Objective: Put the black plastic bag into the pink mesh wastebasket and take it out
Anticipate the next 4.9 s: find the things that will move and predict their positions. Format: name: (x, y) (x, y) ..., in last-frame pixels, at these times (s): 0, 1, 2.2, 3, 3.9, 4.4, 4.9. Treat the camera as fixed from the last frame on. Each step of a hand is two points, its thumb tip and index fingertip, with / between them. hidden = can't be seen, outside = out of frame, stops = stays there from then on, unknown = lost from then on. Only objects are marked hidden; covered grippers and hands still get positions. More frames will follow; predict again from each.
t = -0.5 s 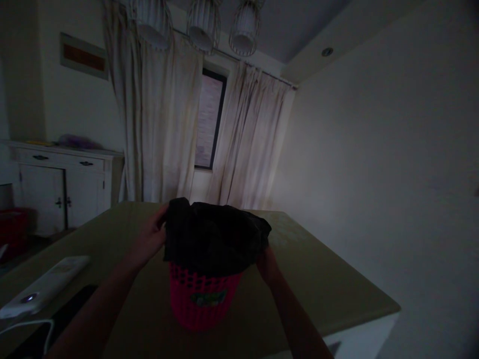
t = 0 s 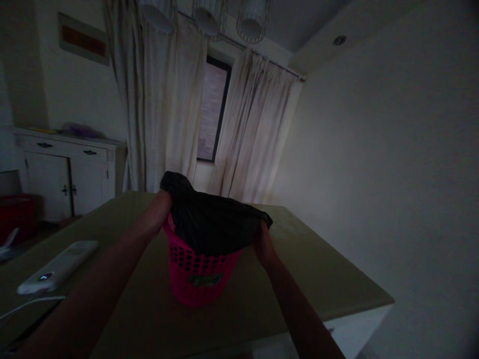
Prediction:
black plastic bag: (212, 220) (206, 202) (210, 211) (212, 210) (207, 217) stops
left hand: (186, 183)/(191, 194) (187, 154)/(185, 158) (214, 201)/(211, 198) (216, 201)/(215, 200) (222, 188)/(219, 184) (219, 183)/(219, 189) (208, 180)/(211, 185)
right hand: (259, 216)/(247, 213) (225, 181)/(228, 160) (242, 192)/(238, 170) (237, 172)/(238, 166) (209, 190)/(209, 188) (202, 192)/(210, 206) (208, 175)/(206, 187)

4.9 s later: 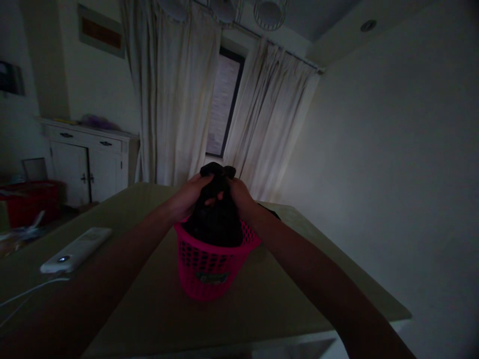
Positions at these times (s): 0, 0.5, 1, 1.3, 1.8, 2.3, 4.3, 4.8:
black plastic bag: (215, 214) (213, 217) (214, 219) (214, 218) (212, 217) (210, 222) (295, 247) (295, 247)
black plastic bag: (272, 214) (272, 214) (272, 214) (272, 214) (272, 214) (272, 214) (253, 199) (264, 165)
left hand: (220, 176)/(222, 181) (221, 192)/(218, 194) (219, 178)/(220, 183) (220, 178)/(214, 192) (188, 183)/(182, 198) (186, 218)/(191, 207) unknown
right hand: (219, 170)/(216, 183) (217, 179)/(217, 191) (214, 203)/(211, 199) (219, 201)/(219, 196) (247, 198)/(250, 207) (222, 225)/(219, 207) (263, 203)/(268, 197) (293, 137)/(293, 134)

